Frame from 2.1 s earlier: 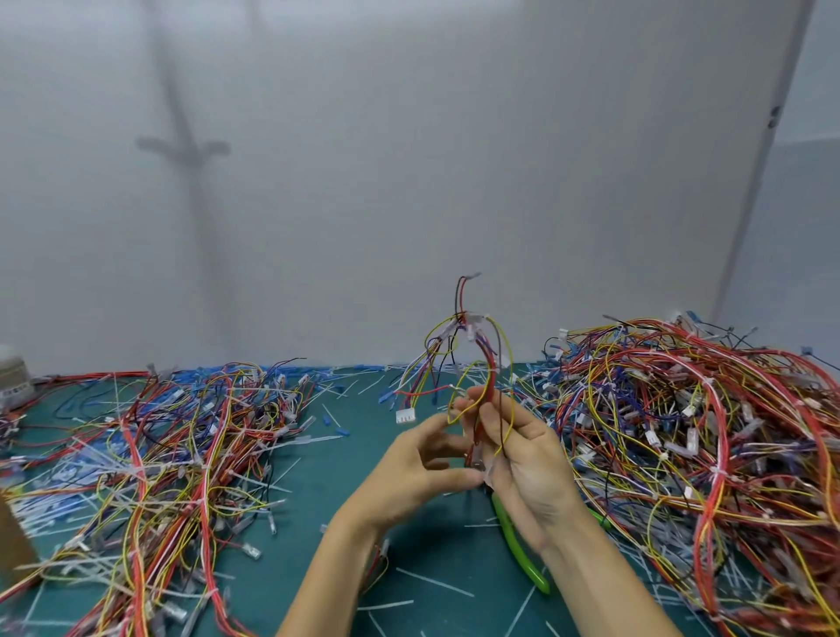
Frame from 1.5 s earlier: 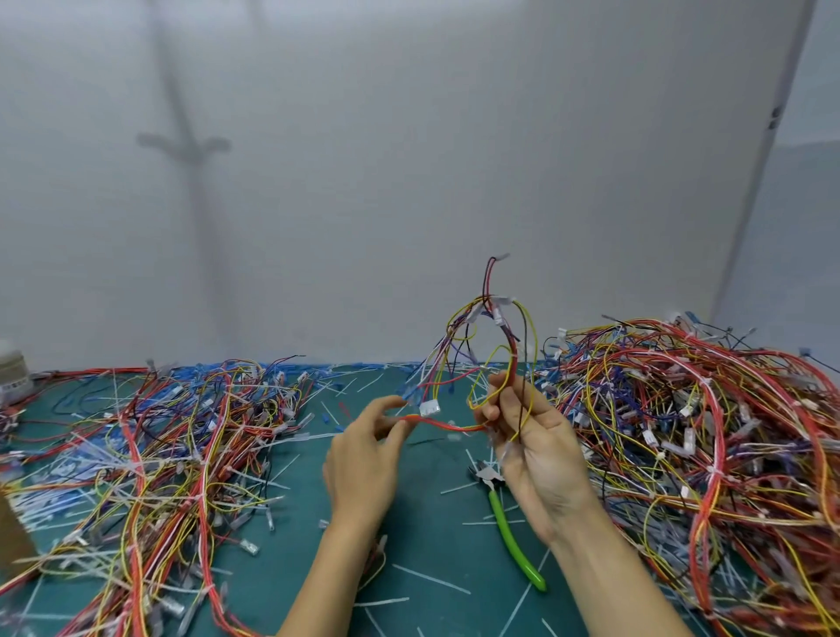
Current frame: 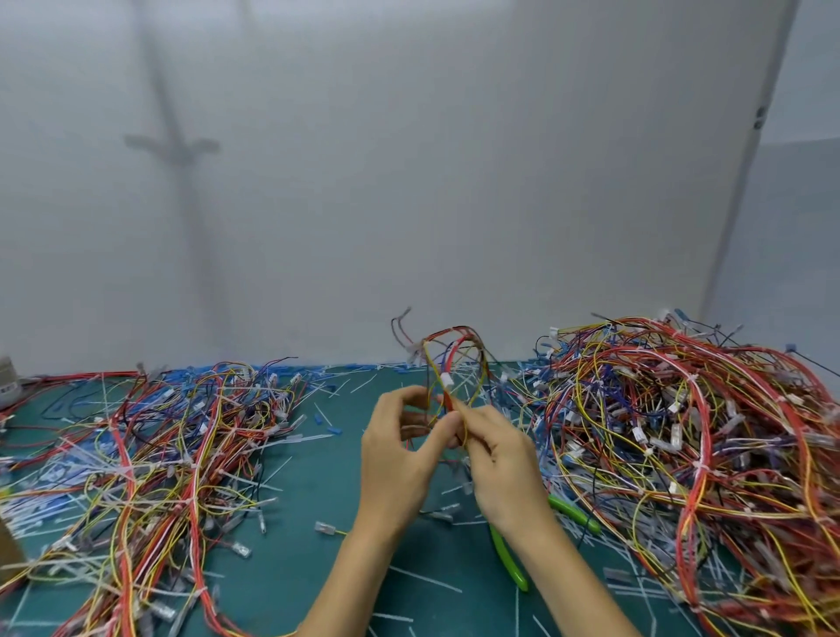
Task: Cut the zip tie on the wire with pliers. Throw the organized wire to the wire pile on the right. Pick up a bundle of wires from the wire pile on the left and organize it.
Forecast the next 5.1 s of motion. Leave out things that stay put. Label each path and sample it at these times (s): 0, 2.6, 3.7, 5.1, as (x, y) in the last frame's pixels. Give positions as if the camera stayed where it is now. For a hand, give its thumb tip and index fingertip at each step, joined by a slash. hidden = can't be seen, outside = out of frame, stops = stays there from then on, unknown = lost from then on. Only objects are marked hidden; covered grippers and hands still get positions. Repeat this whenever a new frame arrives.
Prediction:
red and yellow wire bundle: hidden hidden (200, 538) (446, 414)
left hand: (460, 414)/(437, 392) (474, 366)/(497, 363) (279, 441)/(247, 429) (448, 437)/(444, 413)
right hand: (462, 425)/(435, 402) (425, 440)/(418, 420) (446, 443)/(446, 431) (496, 398)/(468, 407)

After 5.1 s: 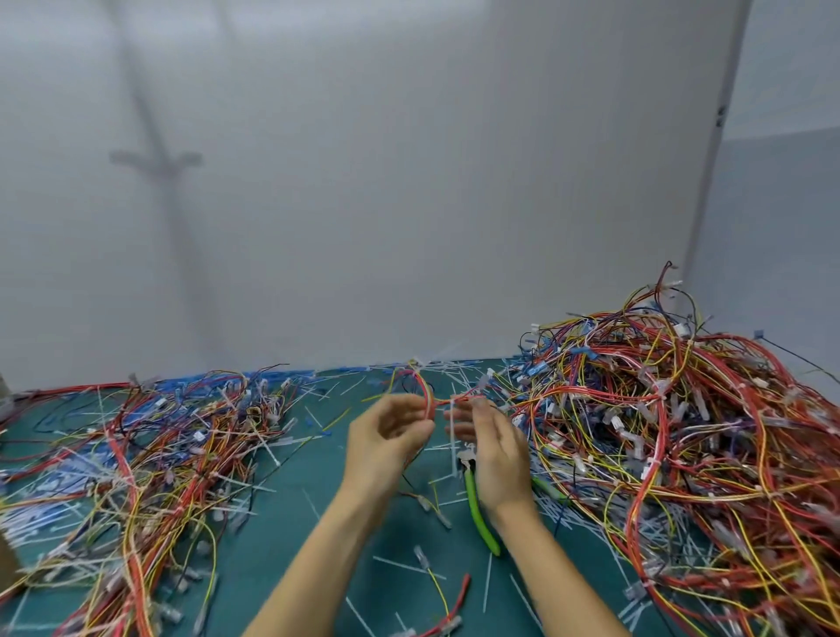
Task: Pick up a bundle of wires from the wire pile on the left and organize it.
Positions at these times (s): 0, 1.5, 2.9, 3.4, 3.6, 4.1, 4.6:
red and yellow wire bundle: (428, 410) (448, 432) (455, 416) (427, 417) (422, 406) (397, 408) (387, 387)
left hand: (431, 432)/(426, 409) (330, 470)/(327, 446) (368, 414)/(359, 354) (418, 387)/(436, 369) (443, 372)/(446, 376) (403, 372)/(403, 361) (401, 373)/(394, 355)
right hand: (474, 392)/(449, 402) (489, 387)/(487, 380) (464, 383)/(468, 378) (437, 399)/(437, 375) (427, 402)/(417, 389) (504, 382)/(486, 394) (475, 392)/(472, 371)

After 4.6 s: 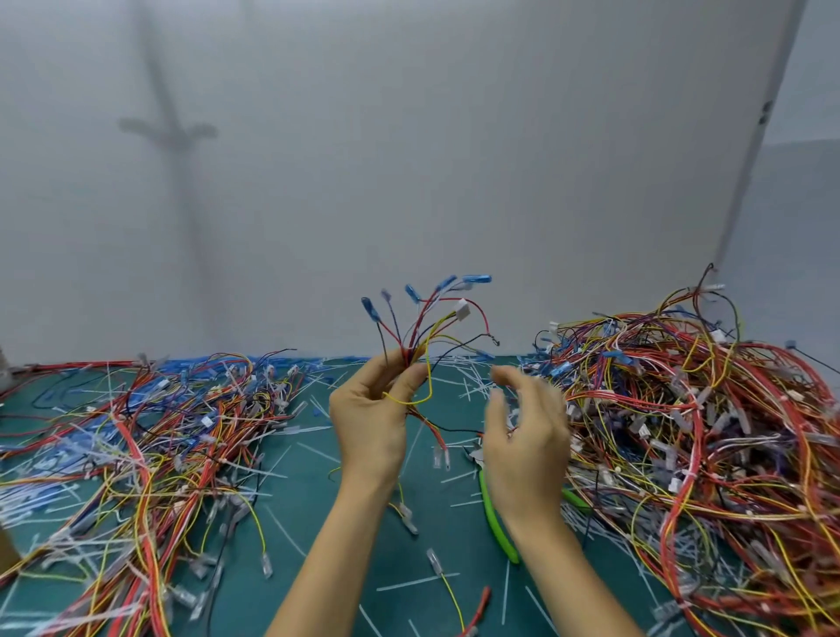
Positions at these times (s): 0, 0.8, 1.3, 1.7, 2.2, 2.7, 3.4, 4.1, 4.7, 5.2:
red and yellow wire bundle: (407, 381) (453, 424) (475, 413) (467, 423) (409, 415) (421, 414) (460, 418) (436, 415) (429, 396) (428, 400)
left hand: (422, 367)/(416, 347) (418, 397)/(411, 380) (423, 406)/(423, 414) (440, 469)/(438, 431) (414, 400)/(419, 393) (416, 362)/(419, 346) (430, 403)/(430, 409) (431, 387)/(431, 394) (383, 356)/(394, 356) (384, 359)/(395, 358)
right hand: (500, 390)/(497, 368) (462, 393)/(447, 386) (493, 382)/(480, 374) (495, 376)/(482, 369) (469, 386)/(450, 366) (416, 449)/(410, 442) (456, 398)/(446, 385) (455, 392)/(430, 397) (450, 416)/(419, 414) (461, 405)/(420, 411)

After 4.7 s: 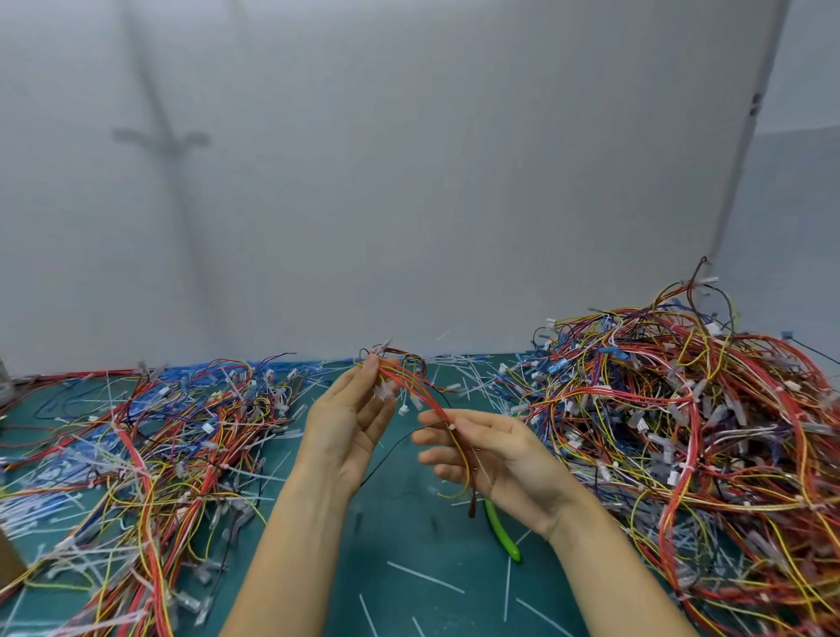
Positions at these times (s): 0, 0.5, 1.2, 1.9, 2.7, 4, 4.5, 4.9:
red and yellow wire bundle: (427, 397) (426, 401) (443, 413) (424, 413) (413, 408) (466, 441) (455, 437) (438, 436)
left hand: (380, 358)/(390, 358) (381, 361)/(392, 359) (406, 447)/(448, 415) (405, 367)/(420, 407) (423, 389)/(424, 376) (343, 333)/(420, 340) (449, 388)/(449, 391) (442, 386)/(439, 391)
right hand: (448, 416)/(417, 415) (458, 405)/(417, 412) (483, 381)/(455, 394) (416, 449)/(415, 431) (476, 397)/(468, 379) (465, 399)/(474, 413) (463, 414)/(467, 422) (454, 389)/(444, 417)

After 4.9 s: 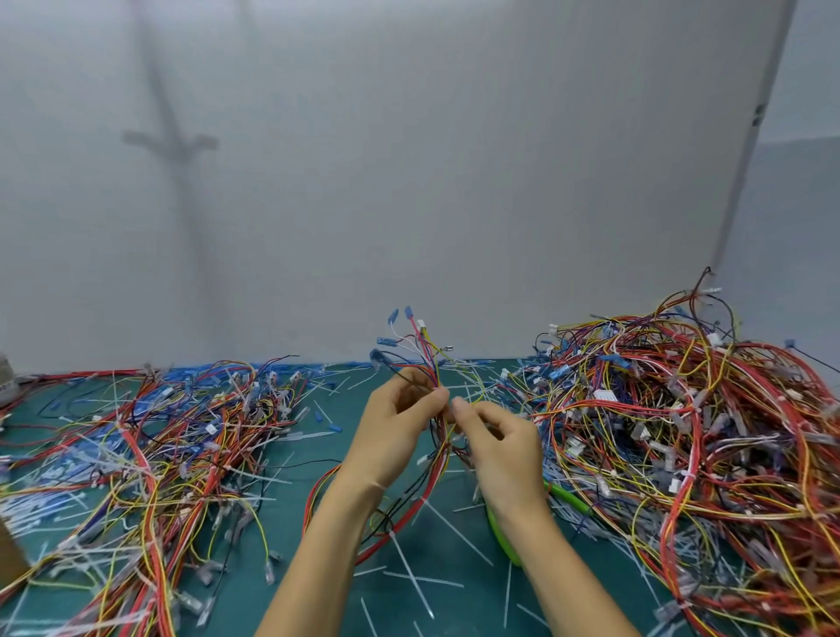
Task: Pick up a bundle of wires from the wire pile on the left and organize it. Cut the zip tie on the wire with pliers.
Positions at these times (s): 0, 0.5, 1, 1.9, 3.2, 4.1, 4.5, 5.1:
red and yellow wire bundle: (441, 440) (427, 438) (409, 439) (379, 439) (404, 438) (408, 439) (412, 438) (418, 439)
green-handled pliers: (496, 523) (496, 523) (496, 523) (463, 419) (437, 431) (443, 430) (459, 418) (459, 413)
left hand: (446, 391)/(442, 395) (427, 379)/(437, 384) (399, 390)/(414, 381) (366, 383)/(384, 383) (396, 363)/(414, 355) (404, 372)/(421, 369) (398, 382)/(414, 360) (417, 382)/(420, 369)
right hand: (456, 394)/(447, 421) (449, 418)/(462, 460) (461, 480)/(501, 451) (451, 428)/(451, 397) (437, 410)/(420, 427) (445, 409)/(428, 439) (430, 430)/(434, 422) (421, 430)/(433, 415)

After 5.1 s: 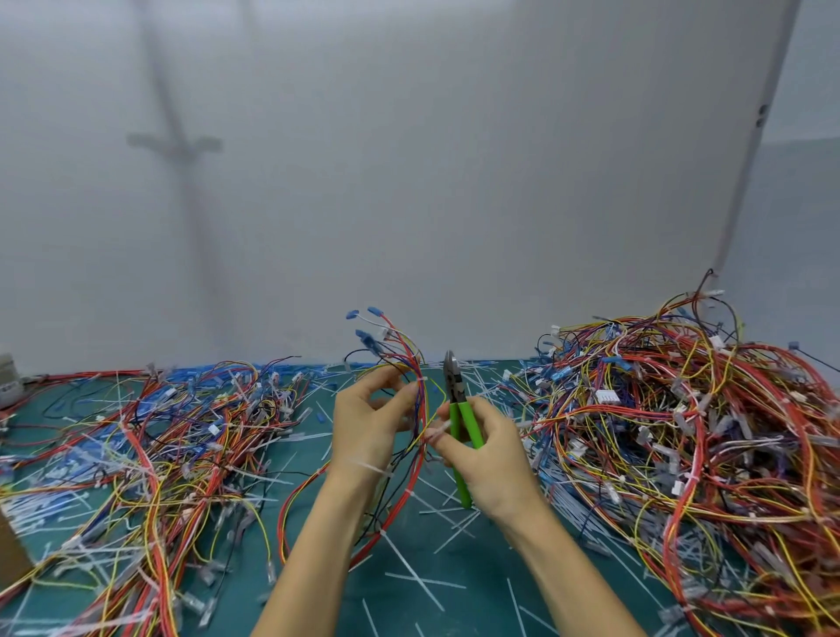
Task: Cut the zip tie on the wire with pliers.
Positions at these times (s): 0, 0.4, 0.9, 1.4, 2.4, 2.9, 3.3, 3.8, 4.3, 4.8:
red and yellow wire bundle: (420, 440) (438, 437) (459, 435) (451, 448) (464, 443) (438, 436) (417, 423) stops
green-handled pliers: (461, 414) (483, 402) (507, 391) (501, 392) (506, 393) (496, 401) (453, 422) (445, 430) (441, 426) (439, 423)
left hand: (419, 383)/(422, 370) (429, 395)/(433, 384) (447, 418)/(451, 421) (474, 425)/(472, 438) (448, 417)/(440, 436) (429, 394)/(440, 405) (400, 379)/(412, 381) (405, 378)/(416, 385) (408, 379)/(418, 382) (412, 381)/(422, 382)
right hand: (423, 431)/(435, 416) (447, 417)/(453, 402) (475, 397)/(477, 385) (464, 403)/(473, 390) (470, 396)/(479, 390) (474, 402)/(477, 392) (439, 414)/(433, 427) (441, 416)/(435, 446) stops

